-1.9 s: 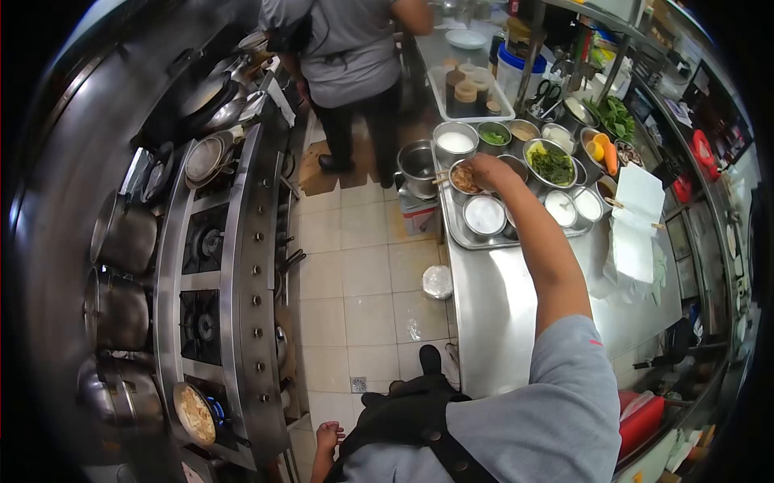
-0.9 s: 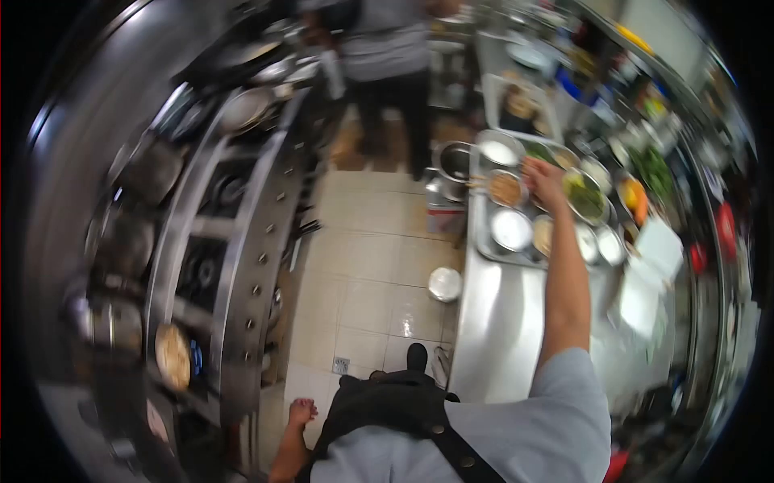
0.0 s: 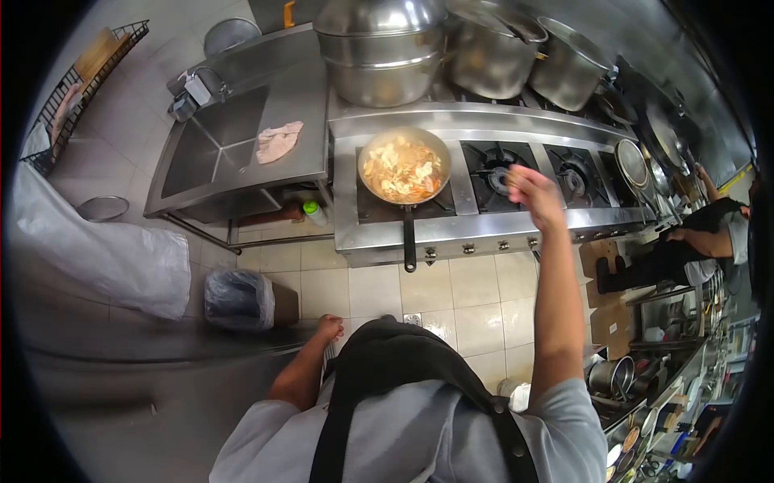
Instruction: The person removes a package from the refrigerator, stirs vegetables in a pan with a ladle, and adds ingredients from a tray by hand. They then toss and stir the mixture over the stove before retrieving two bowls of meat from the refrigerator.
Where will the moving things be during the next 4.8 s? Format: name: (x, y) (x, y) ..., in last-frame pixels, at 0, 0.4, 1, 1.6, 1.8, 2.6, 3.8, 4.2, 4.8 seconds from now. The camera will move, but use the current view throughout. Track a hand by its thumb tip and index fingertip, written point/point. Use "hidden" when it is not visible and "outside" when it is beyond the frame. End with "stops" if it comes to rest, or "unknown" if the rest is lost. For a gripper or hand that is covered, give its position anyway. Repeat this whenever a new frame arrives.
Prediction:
pinch of brown fried bits: (512, 179) (408, 124) (406, 123) hidden hidden hidden hidden hidden hidden
left hand: (341, 316)/(341, 318) (325, 339)/(326, 342) (331, 349)/(328, 350) (333, 336)/(334, 336) (340, 334)/(340, 333) (487, 308)/(484, 310) (534, 310)/(530, 310) (509, 301)/(506, 302) (509, 301)/(506, 302)
right hand: (518, 173)/(512, 166) (405, 119)/(406, 118) (403, 116)/(406, 118) (431, 102)/(433, 102) (438, 186)/(441, 192) (652, 425)/(652, 426) (643, 441)/(643, 442) (640, 441)/(640, 440) (646, 446)/(647, 444)

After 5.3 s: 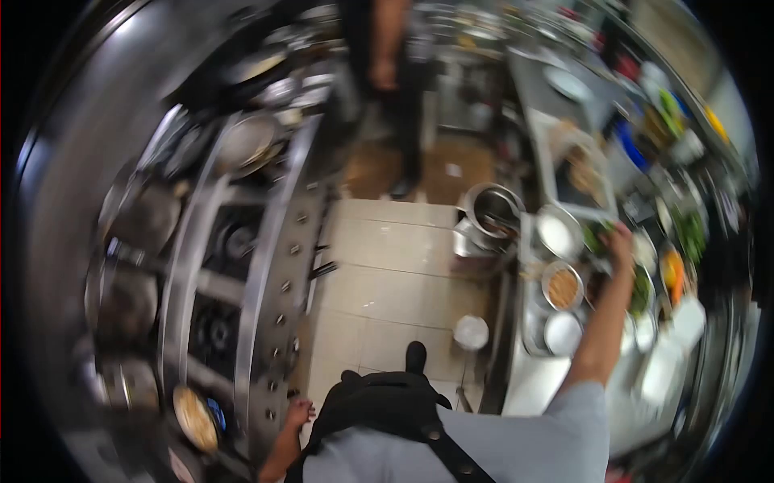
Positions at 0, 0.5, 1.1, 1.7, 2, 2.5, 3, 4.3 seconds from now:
pinch of chopped green onions: (607, 233) (423, 233) (181, 399) (183, 417) (190, 413) stops
left hand: (310, 397)/(310, 399) (306, 434)/(310, 436) outside outside outside (244, 463)/(248, 459) (279, 482)/(284, 477) outside
right hand: (607, 226)/(606, 219) (389, 258)/(387, 246) (165, 421)/(163, 417) (162, 433)/(164, 431) (160, 423)/(161, 421) (170, 423)/(166, 421) (227, 458)/(235, 457) (247, 442)/(263, 441)

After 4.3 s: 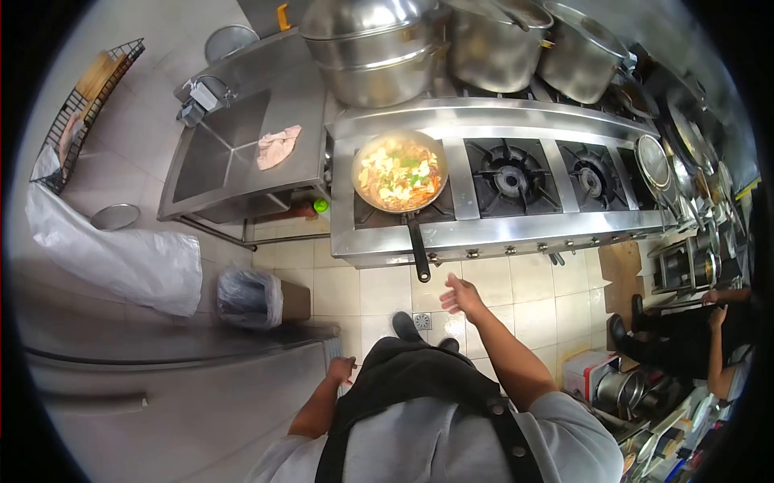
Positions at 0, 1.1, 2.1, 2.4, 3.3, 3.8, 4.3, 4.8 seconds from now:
long metal ladle: (508, 13) hidden (482, 1) outside (450, 178) (445, 192) (452, 187) (460, 212)
left hand: (354, 375)/(353, 366) (385, 335)/(384, 343) (433, 375)/(425, 374) (437, 368)/(436, 372) (426, 265)/(430, 273) (424, 268)/(428, 276) stops
right hand: (451, 271)/(446, 284) (534, 143)/(533, 138) (502, 14)/(503, 18) (503, 7)/(503, 8) (492, 224)/(486, 204) (498, 216)/(485, 199) (493, 221)/(489, 201) (509, 250)/(503, 230)

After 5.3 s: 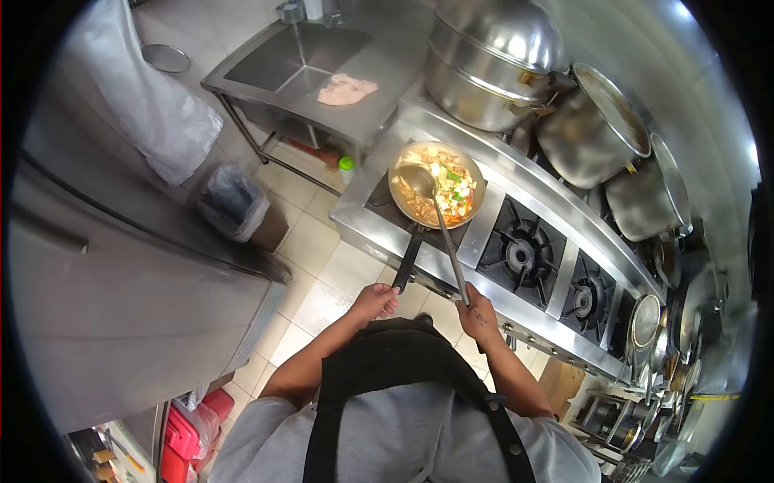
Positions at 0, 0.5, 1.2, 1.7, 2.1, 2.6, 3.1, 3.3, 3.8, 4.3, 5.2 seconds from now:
long metal ladle: (449, 243) (461, 232) (456, 231) (457, 231) (470, 234) (473, 249) (469, 250) (492, 239) (497, 234) (507, 218) (499, 208)
left hand: (396, 287)/(395, 294) (369, 293)/(370, 296) (309, 335)/(310, 340) (311, 327)/(313, 332) (314, 328)/(315, 333) (314, 324)/(316, 328) (313, 324)/(314, 329) (312, 326)/(314, 331) (324, 329)/(325, 335) (320, 337)/(320, 339) (316, 341)/(316, 343)
right hand: (460, 300)/(466, 283) (497, 289)/(495, 264) (484, 282)/(485, 259) (483, 287)/(486, 263) (484, 294)/(493, 271) (467, 298)/(473, 287) (468, 299)/(473, 287) (515, 299)/(523, 276) (546, 277)/(541, 249) (565, 249)/(553, 225) (543, 257)/(543, 240)

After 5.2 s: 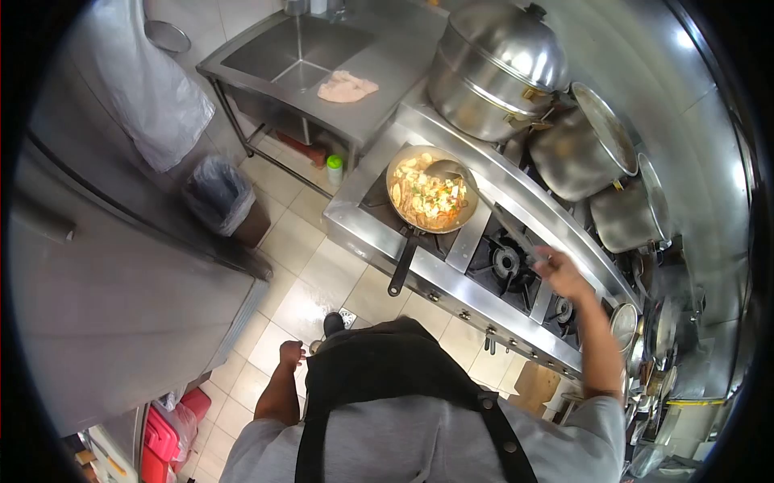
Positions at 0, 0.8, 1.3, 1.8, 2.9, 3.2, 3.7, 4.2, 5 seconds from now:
long metal ladle: (498, 216) (477, 231) (472, 234) (469, 234) (461, 225) (434, 220) (452, 222) (449, 235) (451, 252)
left hand: (303, 341)/(302, 343) (301, 331)/(301, 334) (300, 327)/(301, 331) (299, 326)/(301, 330) (278, 326)/(280, 331) (282, 325)/(282, 329) stops
right hand: (538, 264)/(538, 248) (480, 277)/(486, 265) (480, 274)/(486, 266) (474, 266)/(479, 263) (464, 272)/(467, 263) (447, 278)/(456, 257) (446, 271)/(460, 256) (443, 278)/(455, 265) (436, 296)/(448, 287)

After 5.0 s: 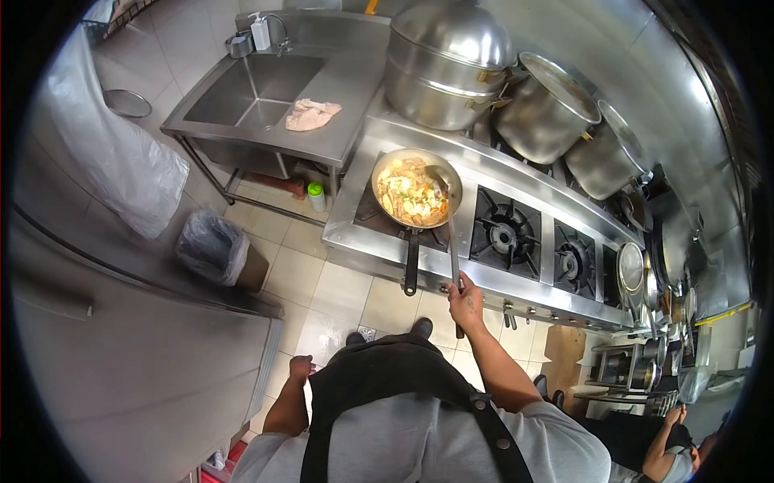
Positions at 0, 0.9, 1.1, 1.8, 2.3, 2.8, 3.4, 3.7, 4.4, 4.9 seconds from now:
long metal ladle: (452, 240) (427, 259) (432, 258) (442, 259) (442, 258) (433, 257) (456, 221) (438, 225) (454, 251) (457, 235)
left hand: (312, 355)/(310, 355) (310, 350)/(312, 354) (309, 349)/(311, 352) (315, 353)/(314, 354) (314, 355)/(313, 354) (314, 357)/(312, 357) (320, 332)/(320, 334) (375, 311)/(394, 295) (379, 454)/(472, 471) (326, 343)/(322, 348)
right hand: (450, 285)/(458, 273) (443, 313)/(447, 296) (454, 315)/(459, 294) (458, 299)/(454, 290) (454, 297)/(456, 284) (450, 306)/(452, 290) (461, 261)/(471, 240) (457, 273)/(462, 254) (453, 290)/(462, 279) (465, 289)/(468, 289)

